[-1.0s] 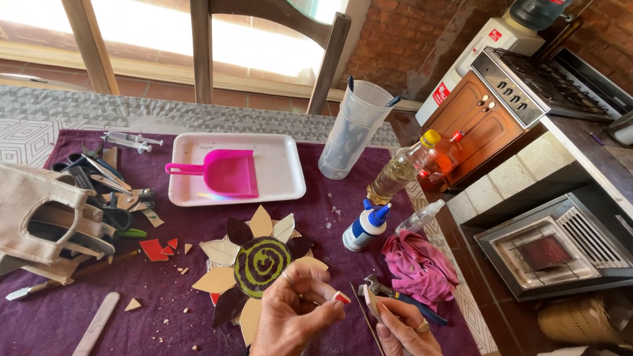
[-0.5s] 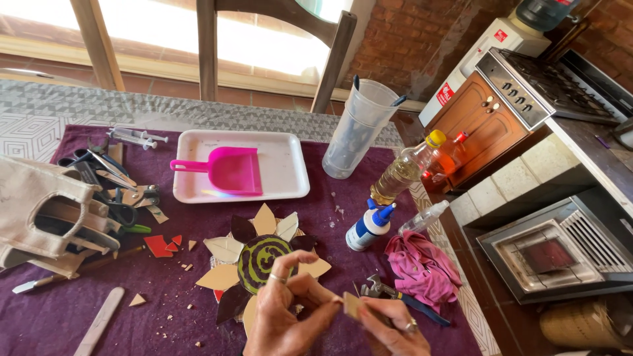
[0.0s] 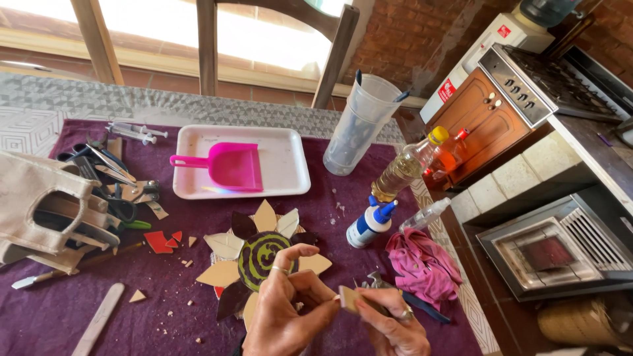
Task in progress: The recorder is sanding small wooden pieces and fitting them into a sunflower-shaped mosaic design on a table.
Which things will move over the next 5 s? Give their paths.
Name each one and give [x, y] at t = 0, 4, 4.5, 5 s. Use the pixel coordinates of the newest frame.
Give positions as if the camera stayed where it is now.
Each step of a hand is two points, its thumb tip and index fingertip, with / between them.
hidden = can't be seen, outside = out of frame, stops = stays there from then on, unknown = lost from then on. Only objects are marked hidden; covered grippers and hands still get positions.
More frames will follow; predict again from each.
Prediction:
small red tile piece: [336, 298] [223, 251] [223, 252] [214, 261]
flat beige sanding block: [356, 302] hidden [356, 340] [356, 340]
left hand: [336, 307]/[318, 251] [217, 248]/[215, 240] [222, 257]/[214, 240] [210, 260]/[203, 246]

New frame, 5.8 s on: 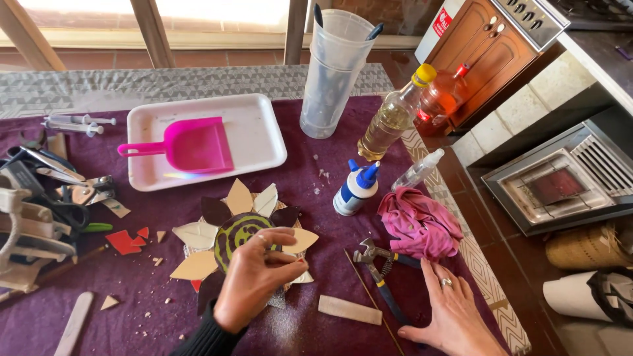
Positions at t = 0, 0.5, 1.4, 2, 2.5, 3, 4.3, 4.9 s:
small red tile piece: [260, 262] [319, 272] [329, 286] [329, 291] [327, 285] [325, 279] [316, 279] [324, 283]
tile nippers with blue and yellow handles: [386, 270] [403, 271] [389, 302] [389, 305] [399, 299] [408, 279] [396, 295] [386, 298]
left hand: [301, 261]/[293, 239] [318, 275]/[318, 271] [326, 291]/[328, 288] [322, 292]/[325, 289] [320, 290]/[322, 286] [318, 279]/[323, 276] [313, 279]/[316, 273] [319, 288]/[323, 285]
right hand: [403, 331]/[425, 253] [433, 302]/[441, 273] [402, 320]/[410, 293] [400, 321]/[410, 294] [414, 314]/[420, 296] [415, 304]/[424, 280] [404, 318]/[413, 286] [395, 326]/[402, 287]

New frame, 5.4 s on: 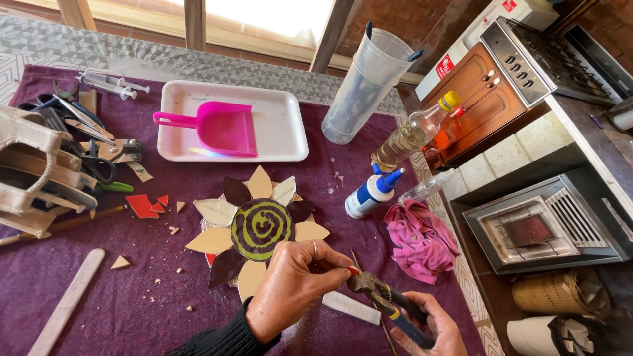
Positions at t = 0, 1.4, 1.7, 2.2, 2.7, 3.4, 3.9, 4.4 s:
small red tile piece: [353, 271] [353, 270] [351, 264] [342, 261] [350, 260] [358, 276] [353, 284] [351, 289]
flat beige sanding block: [352, 308] [352, 308] [352, 308] [352, 308] [350, 306] [408, 292] [408, 293] [400, 293]
tile nippers with blue and yellow handles: [390, 303] [391, 303] [405, 279] [404, 278] stops
left hand: [348, 271]/[349, 270] [346, 273]/[349, 270] [345, 266]/[346, 264] [338, 260]/[344, 259] [344, 265]/[346, 260] [351, 280]/[333, 244] [351, 291]/[331, 242] [352, 295]/[328, 225]
right hand: [393, 330]/[400, 299] [397, 325]/[405, 305] [404, 310]/[421, 292] [400, 314]/[436, 283] [359, 335]/[359, 314] [405, 317]/[394, 289] [382, 318]/[384, 289] [378, 313]/[382, 286]

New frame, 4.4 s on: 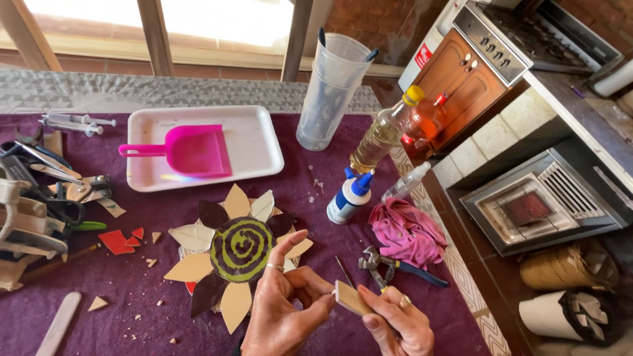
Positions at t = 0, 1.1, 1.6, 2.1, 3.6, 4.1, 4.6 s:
flat beige sanding block: [356, 301] [338, 299] [336, 300] [355, 301] [333, 301] [329, 297] [356, 302]
left hand: [333, 301]/[305, 233] [341, 306]/[320, 241] [341, 306]/[316, 237] [336, 297]/[306, 230] [337, 309]/[314, 236] [339, 309]/[316, 234] [333, 298]/[302, 226]
right hand: [364, 314]/[366, 286] [363, 310]/[366, 283] [363, 312]/[367, 284] [375, 314]/[372, 286] [358, 311]/[361, 284] [356, 310]/[359, 280] [378, 316]/[379, 291]

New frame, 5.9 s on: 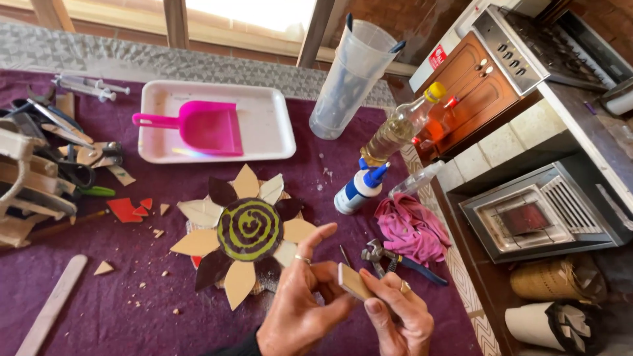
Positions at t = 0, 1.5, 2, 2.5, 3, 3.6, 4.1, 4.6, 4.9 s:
small red tile piece: hidden hidden [350, 285] [358, 292] [362, 307] [361, 309] [362, 306] [364, 316] [362, 308]
flat beige sanding block: [356, 285] [358, 287] [370, 293] [388, 286] [376, 307] [373, 330] [374, 321] [376, 329] [373, 321]
left hand: [349, 298]/[326, 226] [348, 299]/[330, 228] [349, 290]/[327, 228] [354, 295]/[334, 246] [357, 312]/[341, 255] [360, 318]/[344, 262] stops
right hand: [369, 302]/[372, 275] [370, 306]/[372, 279] [387, 306]/[382, 284] [389, 287]/[388, 271] [368, 290]/[363, 275] [363, 300]/[366, 283] [366, 305]/[367, 285] [366, 294]/[370, 279] [367, 301]/[368, 285]

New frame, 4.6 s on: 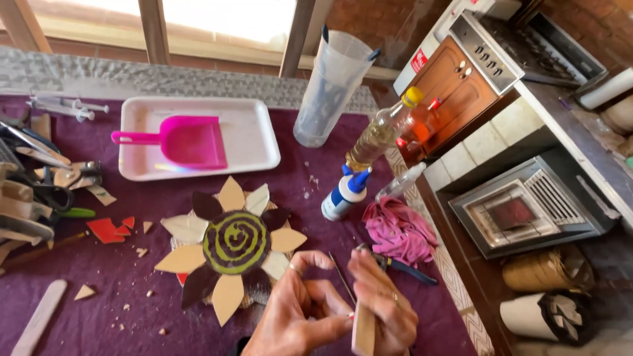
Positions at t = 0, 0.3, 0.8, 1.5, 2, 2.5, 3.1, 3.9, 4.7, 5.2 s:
small red tile piece: [351, 315] [349, 307] [349, 309] [352, 304] [345, 297] hidden hidden [339, 276] [348, 292] [356, 293]
flat beige sanding block: [364, 327] [360, 319] [358, 330] [364, 283] [364, 298] [349, 298] [348, 292] [339, 292] [350, 323] [350, 323]
left hand: [348, 318]/[330, 264] [349, 316]/[331, 262] [349, 314]/[332, 261] [346, 313]/[329, 257] [341, 300]/[316, 255] [340, 300]/[317, 256] [344, 306]/[323, 255] [335, 279]/[331, 251] [343, 296]/[337, 290] [330, 275]/[343, 280]
right hand: [352, 293]/[356, 277] [353, 300]/[353, 284] [354, 297]/[354, 278] [370, 275]/[370, 261] [374, 314]/[371, 290] [361, 314]/[360, 288] [361, 310]/[360, 284] [349, 310]/[353, 287] [358, 297]/[352, 286] [360, 300]/[363, 291]

